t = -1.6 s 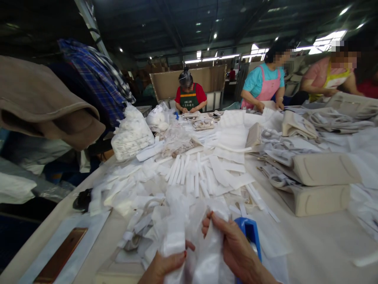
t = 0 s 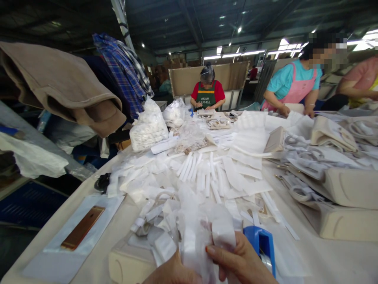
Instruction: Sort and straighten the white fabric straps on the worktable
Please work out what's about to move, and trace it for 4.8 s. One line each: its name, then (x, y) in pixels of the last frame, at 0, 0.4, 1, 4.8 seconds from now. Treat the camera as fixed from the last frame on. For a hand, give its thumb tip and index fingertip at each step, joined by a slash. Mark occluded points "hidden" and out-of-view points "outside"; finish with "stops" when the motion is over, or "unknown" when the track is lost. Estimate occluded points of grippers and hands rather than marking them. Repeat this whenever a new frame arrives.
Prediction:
white satin strap with translucent wrapping: (206, 241) (204, 251) (200, 253) (231, 185)
left hand: outside/(211, 260) (205, 258)/(213, 251) (200, 279)/(214, 266) (185, 278)/(200, 270)
right hand: (207, 251)/(210, 263) (207, 264)/(203, 270) (201, 268)/(210, 279) unknown

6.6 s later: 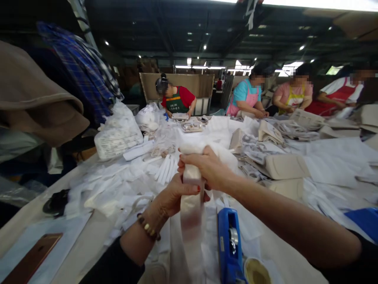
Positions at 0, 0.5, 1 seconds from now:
white satin strap with translucent wrapping: (191, 197) (194, 165) (187, 209)
left hand: (205, 193)/(205, 180) (201, 190)/(190, 182) (183, 179)/(188, 177)

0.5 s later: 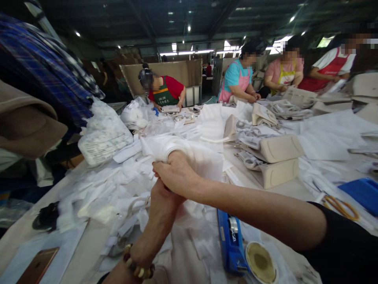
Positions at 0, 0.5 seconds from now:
white satin strap with translucent wrapping: (180, 162) (171, 215)
left hand: (189, 188)/(178, 180) (164, 182)/(172, 177)

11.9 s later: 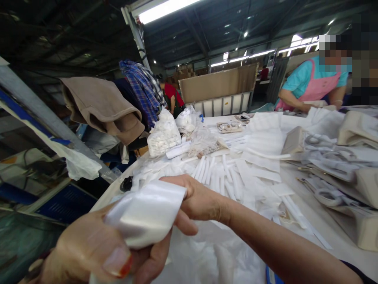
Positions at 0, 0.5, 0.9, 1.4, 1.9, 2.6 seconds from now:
white satin strap with translucent wrapping: (145, 215) (138, 217) (136, 183) (171, 177) (188, 177) (196, 179)
left hand: (113, 278)/(189, 223) outside/(174, 238) unknown
right hand: (166, 215)/(163, 207) (163, 178)/(148, 177) (143, 141)/(146, 138) (180, 129)/(169, 126) (206, 168)/(206, 166) (212, 169)/(195, 200)

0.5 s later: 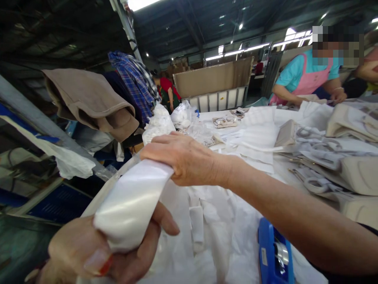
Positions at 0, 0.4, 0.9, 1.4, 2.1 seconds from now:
white satin strap with translucent wrapping: (133, 207) (129, 172) (166, 168) (184, 168) (192, 171)
right hand: (158, 169)/(142, 169) (134, 127)/(138, 127) (174, 120)/(163, 117) (201, 159)/(202, 158) (208, 161)/(192, 191)

